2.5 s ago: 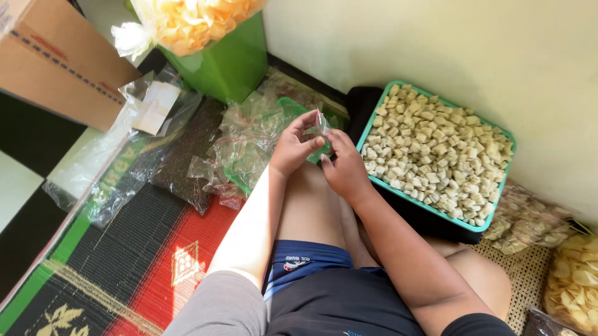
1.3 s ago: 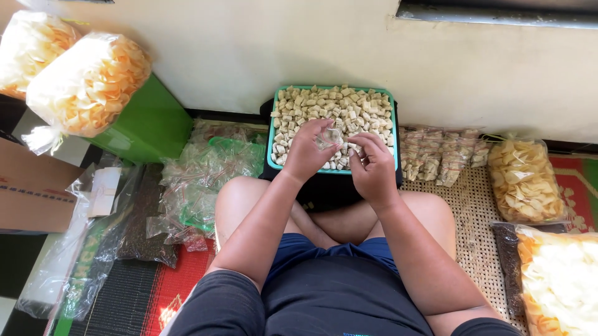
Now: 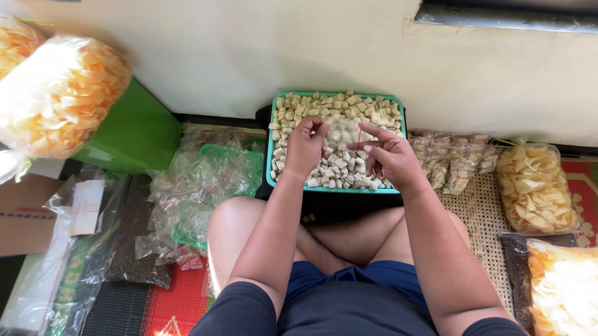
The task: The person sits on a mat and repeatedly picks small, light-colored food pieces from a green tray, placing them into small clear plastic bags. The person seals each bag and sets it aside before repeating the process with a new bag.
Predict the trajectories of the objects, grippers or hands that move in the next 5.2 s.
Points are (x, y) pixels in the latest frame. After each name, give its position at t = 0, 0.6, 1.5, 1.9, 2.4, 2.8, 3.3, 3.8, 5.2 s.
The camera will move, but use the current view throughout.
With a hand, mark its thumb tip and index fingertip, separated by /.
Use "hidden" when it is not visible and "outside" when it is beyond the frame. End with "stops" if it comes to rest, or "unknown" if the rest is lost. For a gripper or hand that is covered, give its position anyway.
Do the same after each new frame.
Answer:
small clear zip bag with red seal: (342, 134) (337, 123) (336, 142) (314, 129) (293, 117) (310, 128) (311, 129) (321, 134) (342, 131)
small pale food cube: hidden hidden hidden hidden hidden hidden (357, 149) (353, 133) (330, 138)
left hand: (325, 125)/(328, 128) (341, 145)/(330, 104) (341, 140)/(343, 126) (324, 134)/(323, 114) (306, 124)/(301, 106) (322, 135)/(318, 117) (323, 136)/(320, 117) (328, 142)/(327, 122) (324, 133)/(323, 118)
right hand: (367, 151)/(359, 126) (361, 142)/(352, 120) (350, 150)/(335, 138) (385, 128)/(378, 118) (362, 145)/(358, 141) (358, 152)/(355, 148) (354, 155)/(353, 144) (352, 136)/(353, 137) (355, 138)/(357, 131)

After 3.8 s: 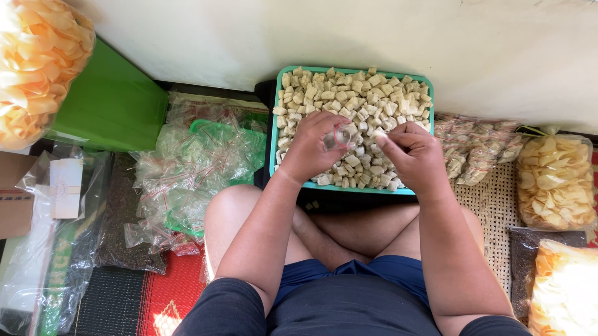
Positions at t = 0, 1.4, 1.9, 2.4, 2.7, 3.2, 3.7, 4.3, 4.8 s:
small clear zip bag with red seal: (342, 136) (367, 133) (370, 139) (359, 132) (336, 108) (338, 111) (344, 115) (361, 133) (363, 139)
small pale food cube: (379, 134) (351, 140) (355, 143) (339, 140) (318, 121) (322, 124) (325, 127) (340, 140) (343, 143)
left hand: (349, 145)/(351, 123) (346, 136)/(343, 113) (359, 146)/(359, 135) (342, 133)/(341, 124) (320, 115)/(318, 107) (322, 118)/(320, 110) (326, 121)/(323, 112) (344, 136)/(342, 125) (348, 141)/(348, 131)
right hand: (379, 139)/(380, 140) (383, 142)/(386, 135) (384, 153)/(370, 142) (390, 143)/(384, 133) (400, 138)/(402, 127) (383, 142)/(384, 128) (385, 137)/(396, 127) (387, 137)/(398, 128) (379, 146)/(385, 136)

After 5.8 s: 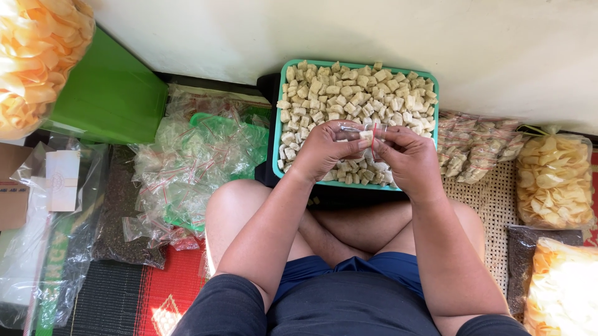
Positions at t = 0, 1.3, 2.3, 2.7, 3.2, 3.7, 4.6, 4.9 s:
small clear zip bag with red seal: (361, 140) (362, 151) (358, 151) (338, 131) (324, 115) (329, 120) (355, 143) (355, 145)
small pale food cube: hidden hidden (338, 158) (320, 141) (310, 129) (313, 133) (337, 151) (336, 152)
small pale food cube: (365, 135) (350, 142) (337, 138) (315, 122) (300, 111) (307, 115) hidden hidden
small pale food cube: hidden hidden hidden hidden (367, 160) (376, 132) (364, 147) (360, 152)
left hand: (369, 142)/(364, 130) (366, 144)/(369, 144) (347, 142)/(351, 141) (324, 122)/(332, 122) (309, 108)/(317, 107) (314, 112)/(323, 114) (344, 132)/(351, 133) (345, 132)/(350, 134)
right hand: (369, 141)/(373, 131) (364, 144)/(368, 151) (360, 158)/(362, 139) (377, 146)/(383, 124) (360, 165)/(355, 154) (378, 138)/(384, 129) (370, 156)/(375, 145) (370, 157)/(375, 151)

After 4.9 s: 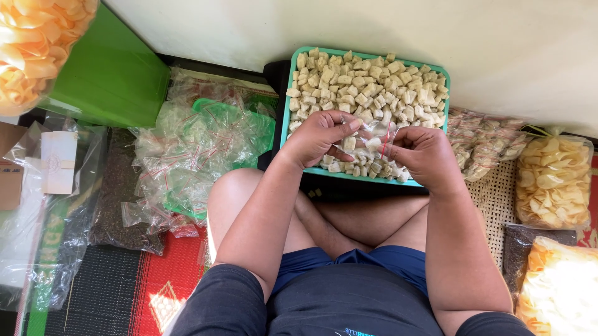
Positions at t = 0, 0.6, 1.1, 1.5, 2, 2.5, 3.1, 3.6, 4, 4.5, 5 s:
small clear zip bag with red seal: (368, 136) (369, 137) (370, 140) (370, 142) (346, 107) (336, 99) (339, 101) (347, 109) (359, 128) (363, 132) (366, 136)
small pale food cube: (349, 143) (349, 144) (350, 146) (349, 148) (327, 120) (320, 114) (322, 116) (328, 123) (341, 137) (344, 140) (344, 145)
small pale food cube: (373, 144) (368, 146) (362, 149) (360, 152) (339, 118) (332, 110) (334, 113) (340, 121) (352, 137) (357, 141) (357, 147)
small pale food cube: hidden hidden hidden hidden hidden hidden hidden (391, 120) (385, 128) (387, 132) (374, 131)
left hand: (360, 123)/(364, 125) (360, 123)/(363, 127) (359, 126)/(361, 131) (363, 128)/(366, 132) (329, 96)/(338, 99) (318, 90)/(327, 90) (321, 93)/(328, 93) (332, 99)/(339, 102) (350, 113)/(355, 116) (355, 117)/(358, 121) (371, 136)/(363, 127)
right hand: (383, 149)/(388, 143) (377, 149)/(379, 140) (384, 148)/(378, 142) (380, 151)/(373, 146) (396, 133)/(396, 123) (357, 150)/(358, 143) (338, 157)/(336, 152) (393, 125)/(398, 118) (390, 134)/(393, 127) (384, 130)/(386, 127) (374, 135)/(381, 125)

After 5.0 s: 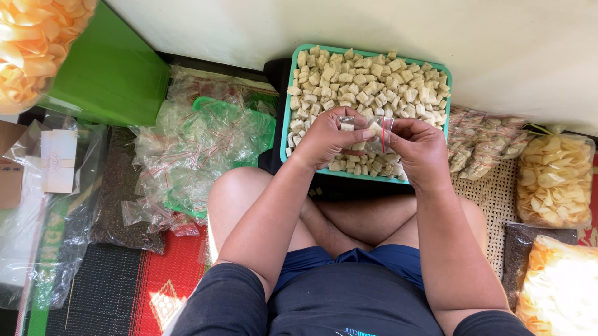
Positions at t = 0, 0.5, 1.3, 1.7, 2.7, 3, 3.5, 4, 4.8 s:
small clear zip bag with red seal: (366, 134) (365, 137) (363, 139) (365, 135) (324, 106) (323, 104) (331, 107) (342, 115) (348, 119)
small pale food cube: (345, 143) (344, 147) (343, 146) (345, 144) (307, 118) (307, 116) (314, 121) (324, 128) hidden
small pale food cube: hidden hidden hidden hidden (305, 100) hidden hidden hidden (329, 116)
small pale food cube: (358, 146) (356, 147) (355, 147) (358, 143) (319, 115) (319, 114) (326, 118) (337, 127) hidden
small pale food cube: (375, 129) (367, 130) (358, 133) (359, 131) (318, 100) (317, 99) (325, 104) (337, 112) (342, 114)
small pale food cube: hidden hidden hidden hidden (377, 102) (377, 101) (380, 102) (371, 113) (364, 125)
left hand: (372, 134)/(364, 125) (370, 134)/(367, 126) (361, 126)/(368, 119) (358, 127)/(363, 122) (310, 96)/(313, 90) (309, 90)/(315, 87) (316, 97)/(322, 93) (330, 105)/(336, 99) (349, 127)/(344, 98)
right hand: (375, 133)/(382, 124) (374, 137)/(378, 130) (378, 145)/(370, 137) (383, 137)/(375, 129) (371, 107)/(376, 97) (370, 105)/(375, 96) (385, 114)/(388, 98) (373, 123)/(384, 102) (371, 125)/(376, 116)

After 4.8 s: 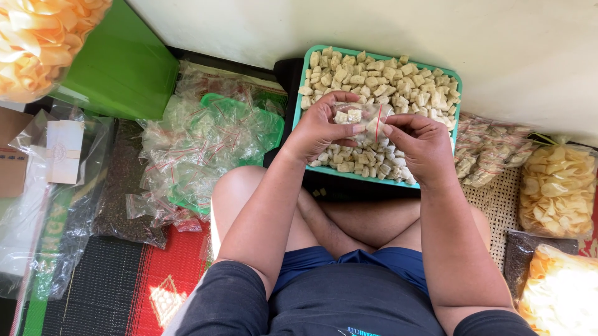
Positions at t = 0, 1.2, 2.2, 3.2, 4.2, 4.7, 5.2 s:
small clear zip bag with red seal: (360, 121) (362, 131) (333, 99) (343, 109) (359, 124) (359, 127) (343, 110)
small pale food cube: (341, 117) (344, 123) (313, 99) (325, 106) (341, 116) (341, 115) hidden
small pale food cube: (354, 116) (357, 124) (326, 95) (339, 105) (355, 116) (354, 116) (340, 105)
small pale food cube: (376, 128) (365, 143) (341, 109) (352, 119) (364, 135) (363, 137) (351, 122)
small pale food cube: hidden hidden (384, 136) (384, 112) (372, 120) (368, 123) (354, 108)
left hand: (361, 128)/(356, 100) (365, 134)/(361, 106) (332, 99)/(325, 81) (346, 110)/(340, 91) (360, 121)/(358, 103) (356, 114)/(357, 105) (334, 97)/(339, 92)
right hand: (383, 128)/(388, 119) (373, 137)/(373, 137) (379, 136)/(379, 129) (385, 124)/(395, 110) (377, 129)/(387, 120) (375, 129)/(381, 123) (399, 130)/(401, 122)

